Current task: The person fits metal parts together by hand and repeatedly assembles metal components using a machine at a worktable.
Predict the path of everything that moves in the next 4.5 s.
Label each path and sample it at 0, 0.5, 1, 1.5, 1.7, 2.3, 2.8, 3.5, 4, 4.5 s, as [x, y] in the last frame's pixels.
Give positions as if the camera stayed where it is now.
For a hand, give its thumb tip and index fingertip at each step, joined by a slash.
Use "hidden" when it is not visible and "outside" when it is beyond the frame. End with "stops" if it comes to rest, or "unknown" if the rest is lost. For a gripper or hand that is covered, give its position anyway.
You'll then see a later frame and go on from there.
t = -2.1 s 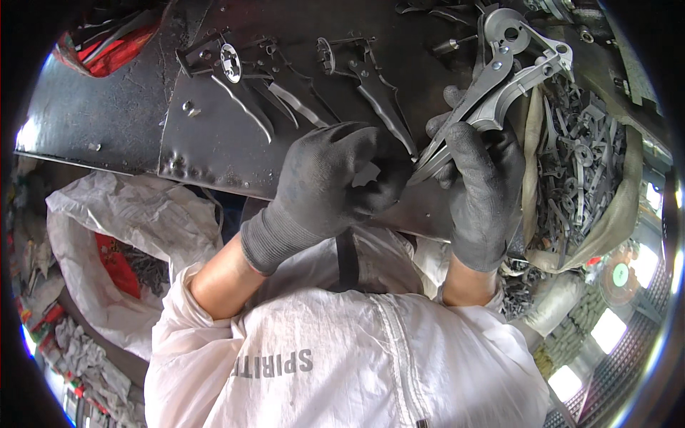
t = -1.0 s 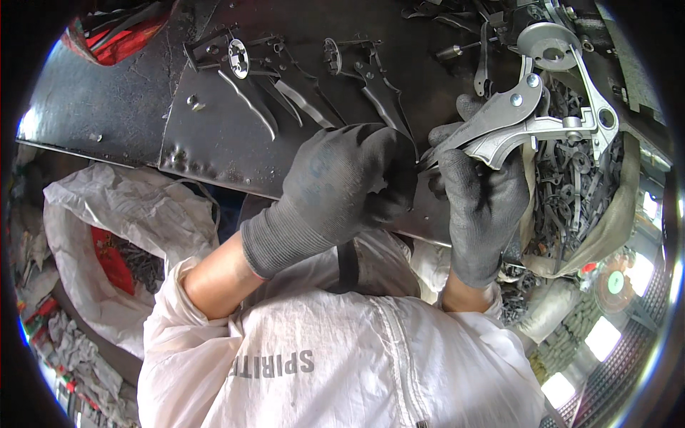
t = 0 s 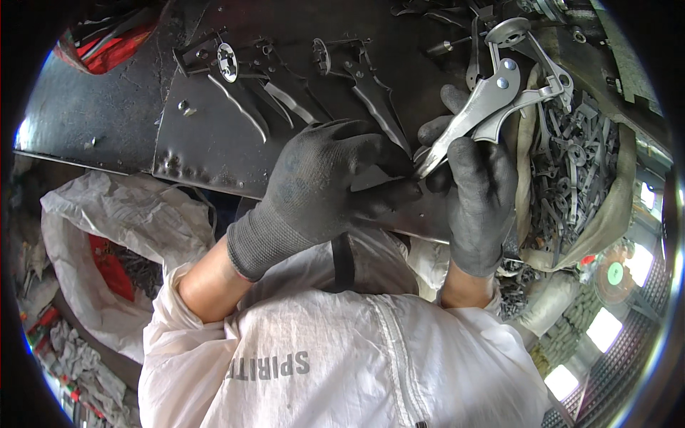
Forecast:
assembled metal caulking gun grip with round plate: [500, 94] [498, 94] [498, 101] [455, 90] [455, 87] [460, 105] [476, 104] [479, 122] [475, 112] [383, 75]
left hand: [390, 196]/[396, 161] [361, 160]/[359, 143] [391, 191]/[395, 172] [394, 194]/[392, 184] [384, 181]/[386, 173] [275, 112]/[280, 97] [320, 183]/[318, 155] [357, 162]/[356, 134] [134, 109]/[141, 93] [95, 95]/[105, 86]
right hand: [459, 135]/[453, 99] [450, 140]/[454, 102] [442, 143]/[448, 106] [426, 142]/[427, 150] [429, 138]/[426, 150] [464, 142]/[425, 136] [475, 144]/[431, 115] [492, 149]/[437, 125] [492, 145]/[456, 119] [397, 107]/[405, 78]

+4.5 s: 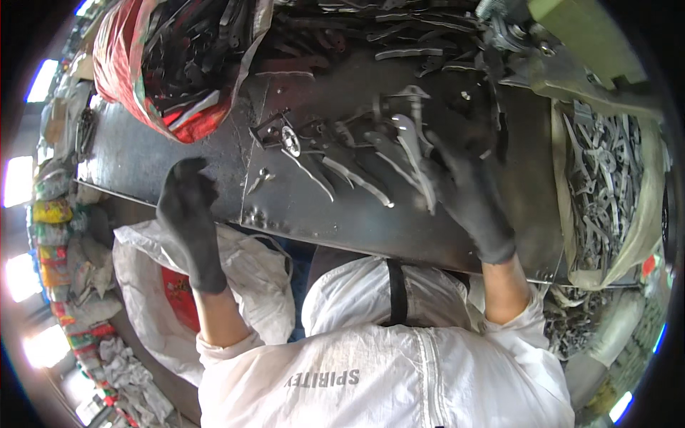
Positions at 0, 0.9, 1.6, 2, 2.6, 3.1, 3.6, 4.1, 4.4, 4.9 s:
dark steel lever handle: hidden hidden [334, 42] [419, 140] [451, 95] [454, 115] [470, 132] [476, 153] hidden hidden
silver cast grip frame: hidden hidden [615, 167] [541, 130] [502, 104] [491, 113] [492, 120] [500, 114] hidden hidden
dark steel lever handle: hidden hidden hidden hidden hidden hidden hidden [501, 104] [370, 89] [446, 101]
silver cast grip frame: hidden hidden hidden hidden [550, 230] [550, 230] [550, 230] [550, 230] [551, 234] [527, 121]
left hand: [196, 160]/[200, 154] [294, 74]/[316, 54] [342, 21]/[343, 6] [449, 118]/[447, 120] [466, 91]/[470, 92] [366, 64]/[365, 52] [320, 64]/[329, 55] [519, 153]/[514, 138] [403, 112]/[401, 108] [463, 104]/[458, 105]
right hand: [428, 163]/[431, 137] [535, 184]/[547, 160] [628, 173]/[635, 164] [550, 155]/[555, 132] [500, 115]/[497, 94] [491, 121]/[488, 102] [496, 127]/[489, 115] [483, 128]/[481, 114] [560, 227]/[547, 215] [524, 114]/[517, 102]

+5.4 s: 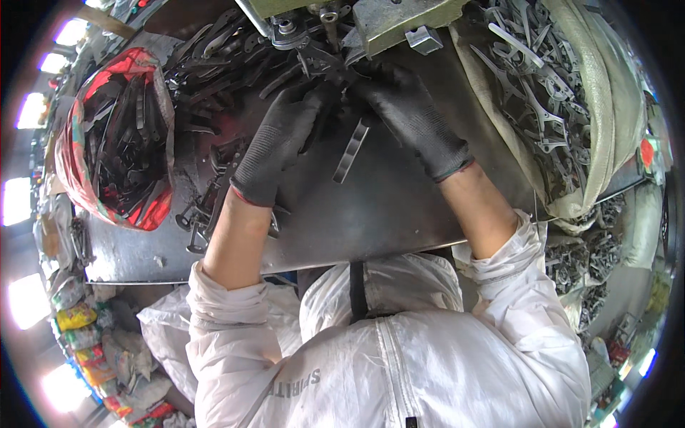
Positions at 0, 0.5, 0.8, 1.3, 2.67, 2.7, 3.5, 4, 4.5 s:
dark steel lever handle: [324, 102] [327, 113] [350, 109] [350, 127] [317, 183] [317, 183] [317, 183] [317, 183] hidden
silver cast grip frame: [364, 77] [359, 89] [361, 81] [373, 98] [322, 168] [322, 168] [322, 168] [322, 168] hidden
dark steel lever handle: [351, 152] [351, 152] [336, 151] [311, 151] [324, 92] [326, 93] [343, 119] [373, 145] [306, 189]
silver cast grip frame: hidden hidden hidden hidden [363, 84] [362, 84] [363, 99] [322, 81] [317, 180]
dark steel lever handle: hidden hidden hidden hidden hidden hidden [262, 92] [373, 93] [313, 112]
silver cast grip frame: hidden hidden hidden hidden [499, 102] [499, 102] [499, 102] [499, 102] [403, 71]
left hand: [325, 90]/[333, 87] [325, 123]/[332, 120] [358, 147]/[351, 125] [306, 167]/[304, 144] [330, 92]/[333, 90] [331, 96]/[334, 95] [260, 106]/[245, 90] [355, 99]/[366, 103] [317, 108]/[323, 114]
right hand: [356, 84]/[348, 80] [353, 92]/[350, 85] [357, 87]/[352, 86] [365, 107]/[361, 101] [361, 99]/[356, 73] [361, 99]/[358, 70] [364, 106]/[360, 94] [374, 119]/[359, 101] [414, 80]/[407, 69]

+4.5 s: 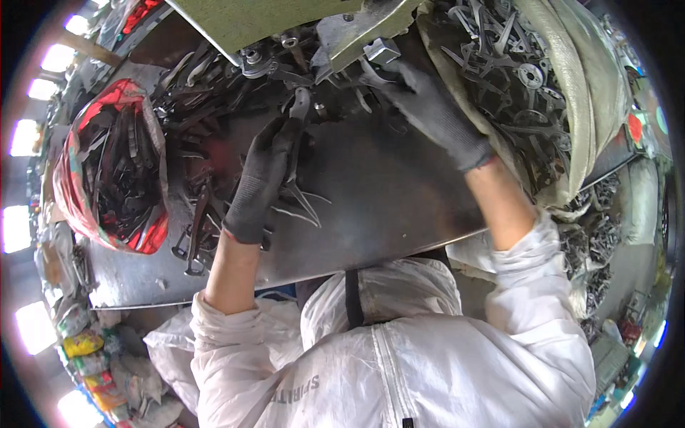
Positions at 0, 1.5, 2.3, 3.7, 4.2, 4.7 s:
dark steel lever handle: [295, 128] [319, 139] hidden hidden hidden hidden
silver cast grip frame: [377, 80] [340, 109] hidden hidden hidden hidden
dark steel lever handle: hidden [199, 152] [300, 123] [309, 123] [297, 124] [319, 140]
silver cast grip frame: hidden hidden [360, 81] [339, 100] [336, 96] [343, 108]
left hand: [298, 124]/[306, 129] [200, 166]/[191, 144] [302, 116]/[308, 119] [278, 108]/[277, 101] [204, 118]/[202, 108] [271, 161]/[277, 125]
right hand: [389, 88]/[382, 78] [334, 113]/[336, 107] [363, 77]/[358, 84] [344, 110]/[342, 101] [342, 109]/[342, 94] [344, 125]/[340, 118]

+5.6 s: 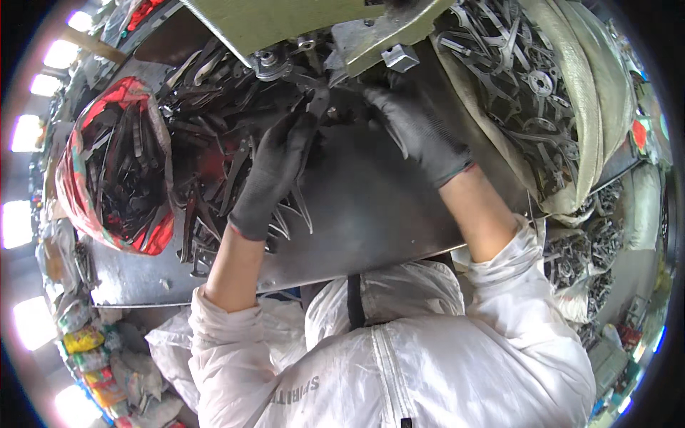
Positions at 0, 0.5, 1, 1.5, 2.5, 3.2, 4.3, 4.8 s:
dark steel lever handle: [310, 120] [312, 111] [319, 108] [316, 132] [304, 163] hidden hidden hidden
silver cast grip frame: [372, 102] [352, 94] [357, 88] [355, 108] [328, 131] [332, 187] hidden hidden
silver cast grip frame: hidden hidden hidden hidden hidden [384, 75] [350, 104] [357, 110]
left hand: [307, 120]/[316, 124] [307, 113]/[313, 107] [318, 115]/[328, 114] [135, 169]/[117, 152] [131, 203]/[128, 199] [333, 154]/[338, 144] [194, 141]/[189, 131] [140, 197]/[133, 193]
right hand: [364, 92]/[358, 87] [343, 98]/[340, 92] [339, 99]/[334, 96] [354, 113]/[353, 108] [369, 105]/[363, 79] [385, 85]/[378, 70] [354, 113]/[349, 97] [354, 115]/[347, 99]

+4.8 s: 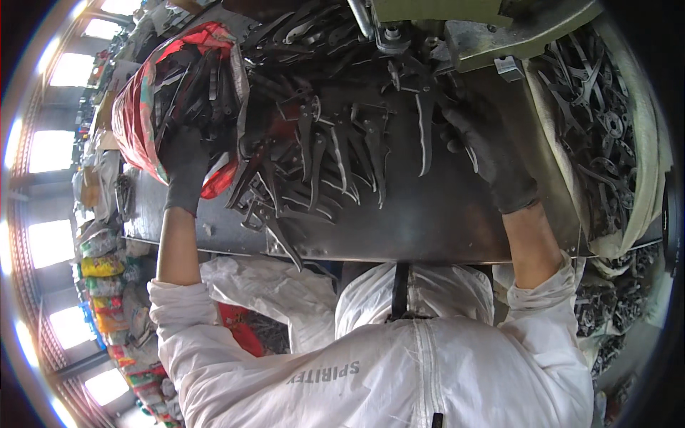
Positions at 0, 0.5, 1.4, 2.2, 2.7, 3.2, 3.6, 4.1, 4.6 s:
dark steel lever handle: [425, 128] [426, 127] [392, 110] [373, 175] [373, 175] [373, 175] [373, 175] [373, 175] hidden
silver cast grip frame: [452, 105] [451, 98] [424, 103] hidden hidden hidden hidden hidden hidden
dark steel lever handle: hidden hidden hidden [393, 104] [409, 101] [404, 105] [404, 121] [417, 135] [385, 176]
silver cast grip frame: hidden hidden hidden [506, 73] [456, 85] [441, 97] [442, 100] [447, 113] [387, 173]
left hand: [205, 141]/[198, 136] [206, 142]/[200, 134] [274, 111]/[268, 85] [398, 105]/[399, 111] [405, 95]/[409, 90] [410, 111]/[413, 103] [241, 131]/[239, 105] [202, 124]/[207, 120] [324, 150]/[320, 106]
right hand: [450, 108]/[443, 92] [452, 106]/[442, 90] [430, 121]/[425, 101] [512, 84]/[509, 57] [460, 96]/[453, 94] [435, 109]/[426, 82] [448, 112]/[443, 99] [448, 126]/[445, 105] [517, 136]/[518, 118]

